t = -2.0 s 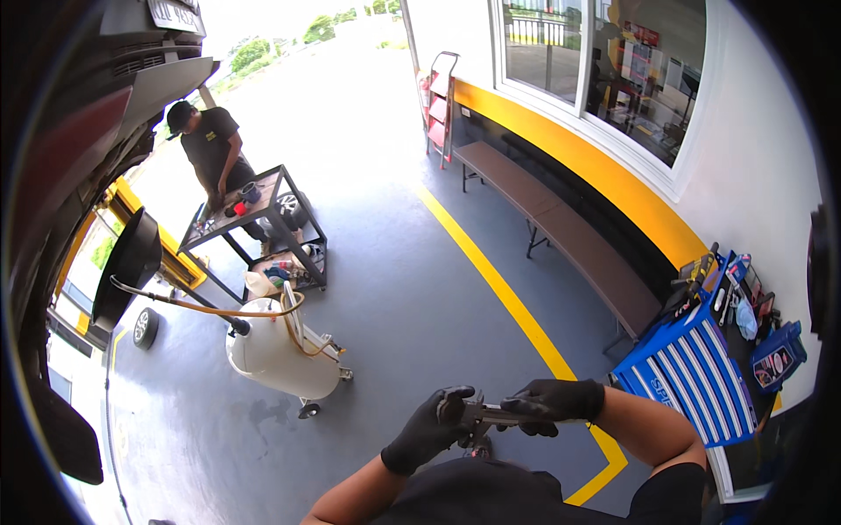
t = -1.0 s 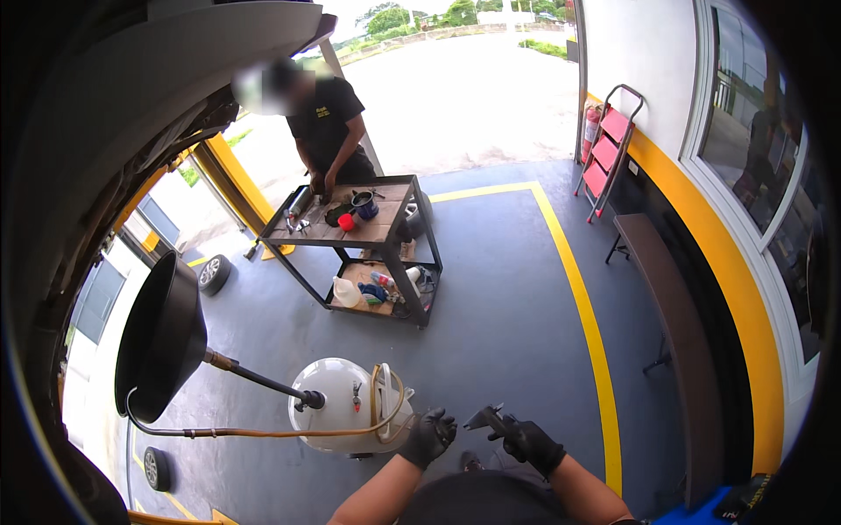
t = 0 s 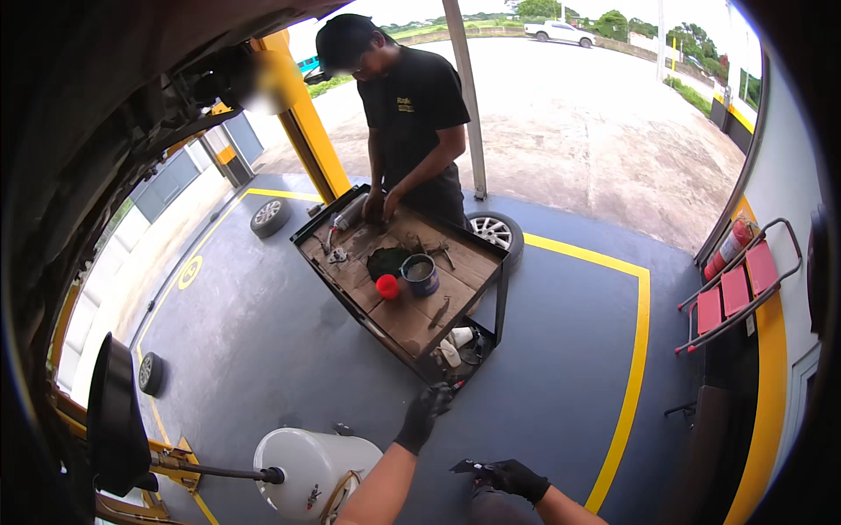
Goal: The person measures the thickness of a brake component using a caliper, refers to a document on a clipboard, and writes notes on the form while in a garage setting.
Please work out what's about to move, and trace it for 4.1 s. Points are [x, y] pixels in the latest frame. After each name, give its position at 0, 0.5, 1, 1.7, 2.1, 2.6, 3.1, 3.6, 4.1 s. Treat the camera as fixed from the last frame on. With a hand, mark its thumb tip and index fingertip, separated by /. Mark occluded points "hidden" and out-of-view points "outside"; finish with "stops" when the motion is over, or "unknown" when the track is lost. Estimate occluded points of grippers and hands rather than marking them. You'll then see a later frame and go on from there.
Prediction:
steel vernier caliper: [484, 471] outside outside hidden hidden hidden hidden [96, 486] [85, 444]
left hand: [441, 392]/[446, 387] outside unknown
right hand: [485, 481]/[478, 476] outside outside unknown

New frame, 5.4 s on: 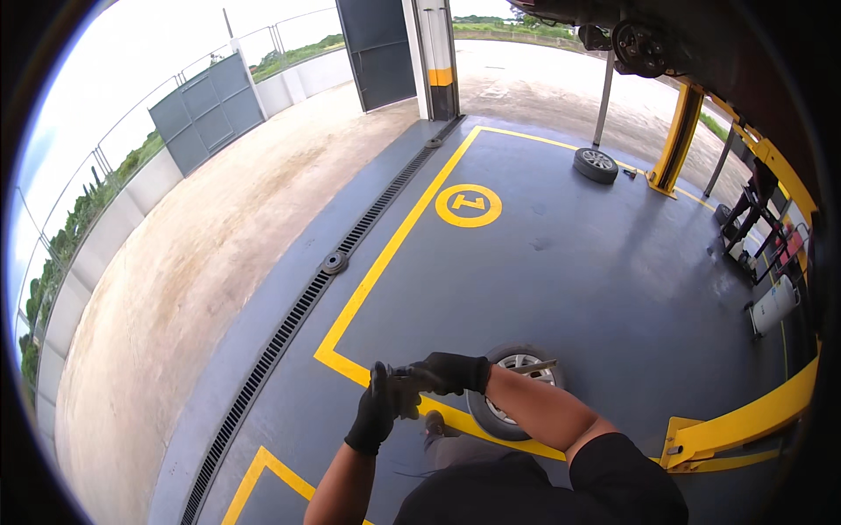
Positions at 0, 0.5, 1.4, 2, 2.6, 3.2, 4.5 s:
steel vernier caliper: [453, 375] [465, 246] [567, 126] [587, 133] [588, 131] [589, 125] [594, 123]
left hand: [374, 361]/[419, 383] [381, 220]/[404, 226] [483, 109]/[496, 109] [531, 152]/[533, 149] [533, 153]/[535, 150] [540, 141]/[538, 144] [538, 139]/[539, 146]
right hand: [414, 379]/[412, 384] [409, 243]/[413, 247] [519, 140]/[524, 131] [548, 138]/[547, 129] [551, 135]/[551, 127] stops

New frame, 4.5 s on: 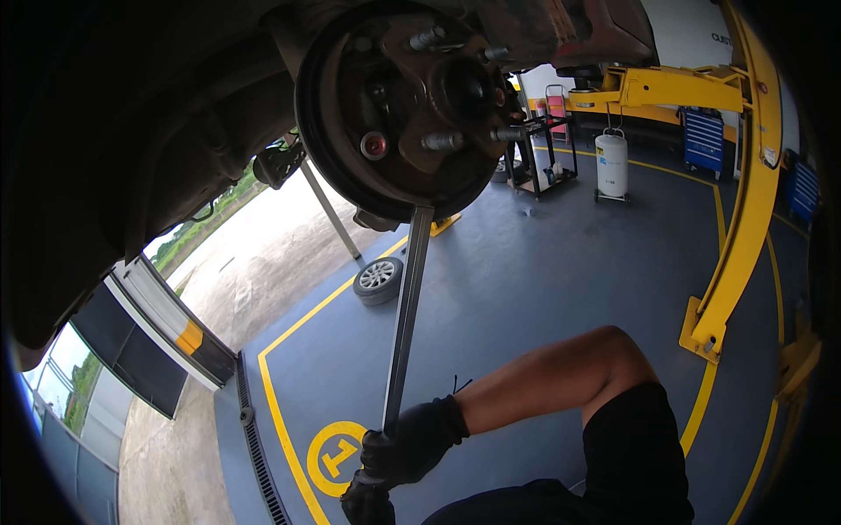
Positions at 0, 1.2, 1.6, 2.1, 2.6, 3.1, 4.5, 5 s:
steel vernier caliper: [399, 354] [435, 417] [436, 434] [427, 424] [427, 435] [425, 437] outside hidden
left hand: [373, 485]/[382, 485] [375, 511]/[377, 505] [384, 485]/[406, 473] [396, 480]/[421, 472] [400, 490]/[423, 478] [406, 494]/[417, 481] outside outside
right hand: [378, 460]/[365, 459] [401, 491]/[386, 484] [438, 446]/[432, 437] [431, 433]/[410, 404] [444, 434]/[400, 408] [441, 436]/[396, 414] outside unknown

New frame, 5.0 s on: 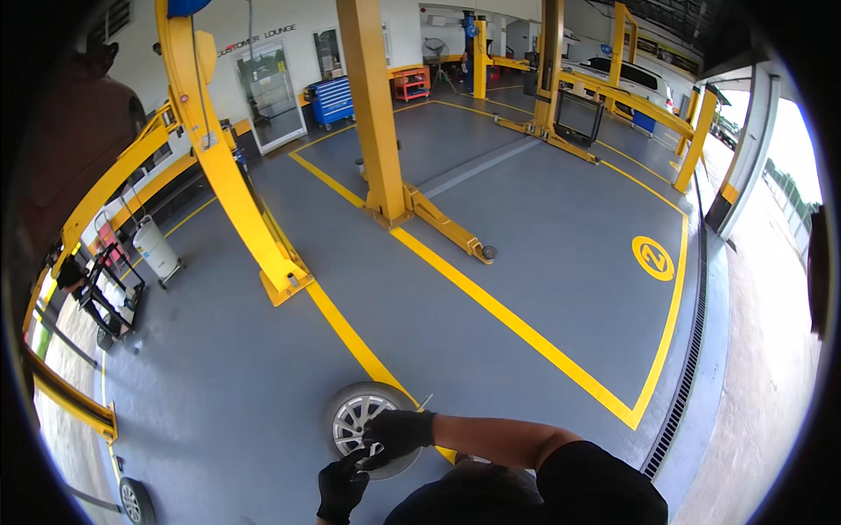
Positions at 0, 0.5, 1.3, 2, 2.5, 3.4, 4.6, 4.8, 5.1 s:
steel vernier caliper: [384, 442] [367, 310] [362, 206] [311, 158] [290, 137] [235, 136] [212, 135] [205, 139] [192, 136]
left hand: [353, 472]/[356, 454] [384, 368]/[390, 368] [354, 214]/[353, 213] [305, 156]/[306, 152] [283, 124]/[282, 121] [241, 131]/[240, 132] [212, 133]/[212, 134] [207, 136]/[207, 136] [195, 135]/[196, 135]
right hand: [365, 467]/[372, 446] [276, 179]/[282, 167] [372, 193]/[369, 189] [305, 154]/[302, 152] [292, 137]/[292, 140] [242, 126]/[237, 128] [212, 137]/[212, 137] stops

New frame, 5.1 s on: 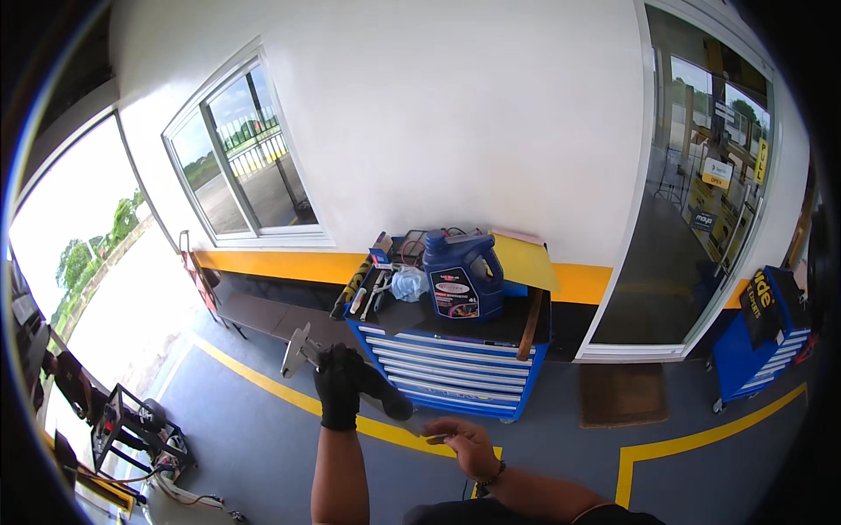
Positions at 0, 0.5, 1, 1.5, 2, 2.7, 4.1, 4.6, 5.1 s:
steel vernier caliper: [322, 364] [363, 343] [434, 357] [519, 310] [534, 309] [567, 334] [592, 380] [565, 374] [571, 358]
yellow clipboard with inspection form: [523, 260] [523, 260] [524, 261] [501, 298] [506, 297] [511, 307] [513, 306] [527, 301] [534, 314]
left hand: [346, 353]/[353, 354] [365, 315]/[369, 315] [456, 352]/[459, 349] [529, 314]/[520, 297] [537, 300]/[529, 296] [551, 310]/[542, 308] [574, 359]/[560, 350] [566, 358]/[550, 350] [572, 335]/[557, 328]
right hand: [432, 429]/[429, 404] [400, 284]/[412, 271] [540, 278]/[538, 276] [536, 246]/[537, 257] [542, 245]/[536, 247] [578, 245]/[566, 248] [571, 269]/[554, 248] [572, 260]/[550, 236] [571, 259]/[545, 244]

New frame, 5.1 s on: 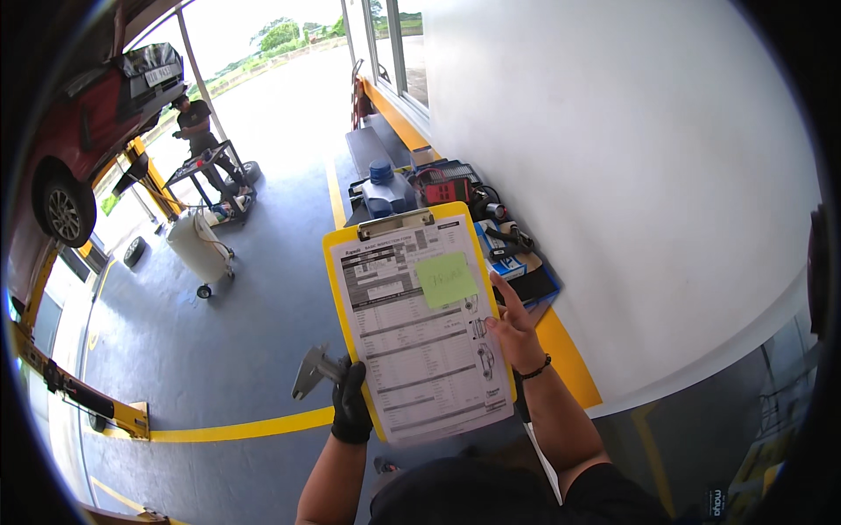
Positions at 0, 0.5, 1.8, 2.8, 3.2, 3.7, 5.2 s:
steel vernier caliper: [325, 370] [281, 393] [308, 412] [313, 423] [314, 427] stops
yellow clipboard with inspection form: [418, 323] [359, 330] [388, 340] [381, 335] [376, 330] stops
black ballpoint pen: hidden hidden [578, 331] [489, 354] [488, 351] [491, 357] [503, 357]
left hand: [359, 364]/[373, 346] [308, 381]/[310, 361] [344, 399]/[343, 378] [348, 407]/[341, 386] stops
right hand: [489, 320]/[494, 275] [499, 349]/[495, 347] [563, 334]/[573, 341] [452, 361]/[454, 352] [449, 358]/[454, 349] [453, 358]/[458, 352] [459, 364]/[462, 354]

